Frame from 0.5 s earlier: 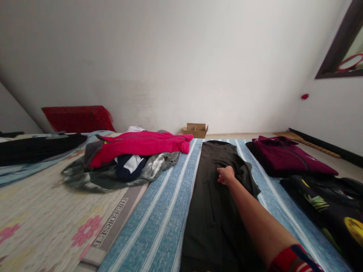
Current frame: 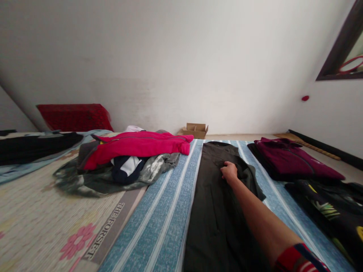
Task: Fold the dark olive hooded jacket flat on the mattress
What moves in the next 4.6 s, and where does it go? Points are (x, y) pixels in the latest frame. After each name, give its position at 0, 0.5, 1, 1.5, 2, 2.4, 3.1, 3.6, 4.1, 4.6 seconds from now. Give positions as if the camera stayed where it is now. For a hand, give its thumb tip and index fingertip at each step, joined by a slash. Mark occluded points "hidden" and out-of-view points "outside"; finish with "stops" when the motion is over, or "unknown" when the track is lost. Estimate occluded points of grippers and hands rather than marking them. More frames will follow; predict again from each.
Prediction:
dark olive hooded jacket: (220, 193) (220, 190) (219, 182) (220, 179) (220, 178) (222, 174) (222, 174) (219, 176) (222, 179) (225, 181)
right hand: (222, 169)/(223, 164) (223, 174)/(222, 170) (221, 174)/(222, 168) (221, 174)/(221, 167) (222, 174)/(219, 169) (222, 174)/(219, 169) (222, 174)/(218, 171) (221, 173)/(217, 172) (245, 169)/(250, 174) (256, 174)/(259, 182)

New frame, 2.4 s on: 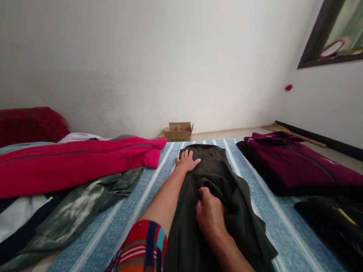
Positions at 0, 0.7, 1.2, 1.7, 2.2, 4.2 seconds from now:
dark olive hooded jacket: (204, 201) (204, 200) (201, 202) (202, 213) (206, 219) (209, 216)
right hand: (203, 202)/(199, 193) (203, 202)/(197, 196) (201, 202)/(196, 199) (238, 200)/(247, 205) (257, 208)/(264, 226) (313, 198)/(312, 188)

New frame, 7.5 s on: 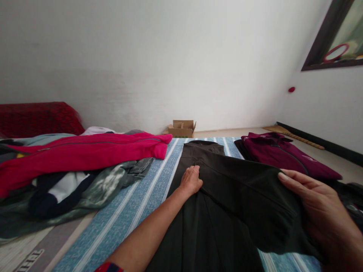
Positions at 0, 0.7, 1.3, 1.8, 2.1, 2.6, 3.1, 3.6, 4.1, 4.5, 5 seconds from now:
dark olive hooded jacket: (205, 197) (204, 197) (205, 198) (205, 197) (204, 197) (204, 197) (204, 198) (202, 200) (195, 204) (202, 205) (203, 214)
left hand: (198, 180)/(200, 172) (204, 170)/(204, 164) (207, 180)/(203, 166) (204, 180)/(202, 168) (202, 178)/(201, 166) (194, 173)/(193, 169) (192, 177)/(195, 166) (196, 178)/(203, 169) unknown
right hand: (276, 189)/(278, 171) (274, 201)/(272, 171) (272, 200)/(270, 171) (271, 198)/(270, 171) (271, 199)/(269, 170) (270, 196)/(269, 171) (271, 200)/(268, 171) (224, 207)/(226, 193) (171, 255)/(166, 259) outside outside

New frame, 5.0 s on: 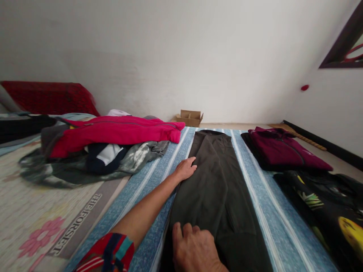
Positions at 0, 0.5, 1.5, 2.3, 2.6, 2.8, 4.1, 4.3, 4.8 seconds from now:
dark olive hooded jacket: (213, 183) (216, 195) (213, 194) (213, 193) (211, 186) (210, 178) (214, 180) (215, 184) (216, 181)
left hand: (196, 166)/(197, 159) (183, 189)/(184, 180) (173, 245)/(172, 220) outside/(191, 270) (205, 198)/(207, 197) (203, 168)/(204, 165) (228, 170)/(222, 166) (232, 180)/(223, 170) (218, 168)/(216, 168)
right hand: (181, 244)/(177, 232) outside/(182, 261) (226, 176)/(226, 179) (225, 171)/(225, 171) (209, 168)/(209, 166) (208, 168)/(210, 160) (235, 167)/(232, 170) (240, 177)/(236, 180) (236, 182)/(232, 186)

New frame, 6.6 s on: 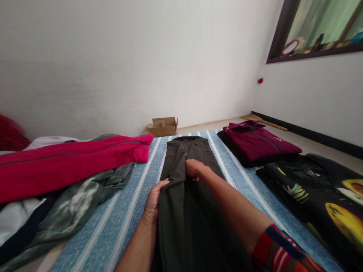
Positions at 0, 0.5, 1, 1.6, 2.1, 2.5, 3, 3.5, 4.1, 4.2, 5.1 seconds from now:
dark olive hooded jacket: (192, 193) (192, 193) (192, 194) (194, 195) (194, 196) (198, 196) (200, 196) (201, 199) (200, 207) (201, 208) (203, 228)
left hand: (171, 183)/(174, 179) (172, 182)/(175, 178) (172, 182)/(175, 178) (173, 182)/(176, 179) (176, 183)/(175, 180) (183, 181)/(186, 184) (196, 189)/(199, 187) (202, 190)/(193, 178) (207, 195)/(193, 178) (208, 195)/(193, 178) (214, 264)/(208, 233)

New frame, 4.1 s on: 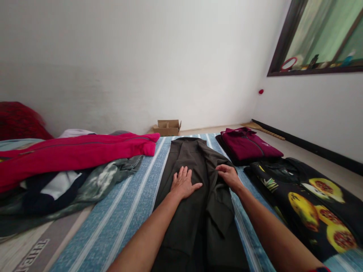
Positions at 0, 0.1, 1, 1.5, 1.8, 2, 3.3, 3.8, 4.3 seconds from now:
dark olive hooded jacket: (195, 193) (195, 193) (195, 204) (196, 211) (195, 208) (194, 204) (186, 171) (189, 177) (189, 177)
left hand: (201, 183)/(191, 171) (201, 183)/(191, 170) (200, 226)/(198, 209) (197, 234)/(197, 217) (196, 242)/(195, 223) (195, 244)/(196, 223) unknown
right hand: (217, 174)/(214, 172) (218, 174)/(215, 173) (214, 196)/(210, 190) (202, 268)/(193, 250) (211, 251)/(204, 239) (223, 207)/(228, 198) (204, 167)/(202, 169) (203, 185)/(201, 187) (199, 189)/(198, 185)

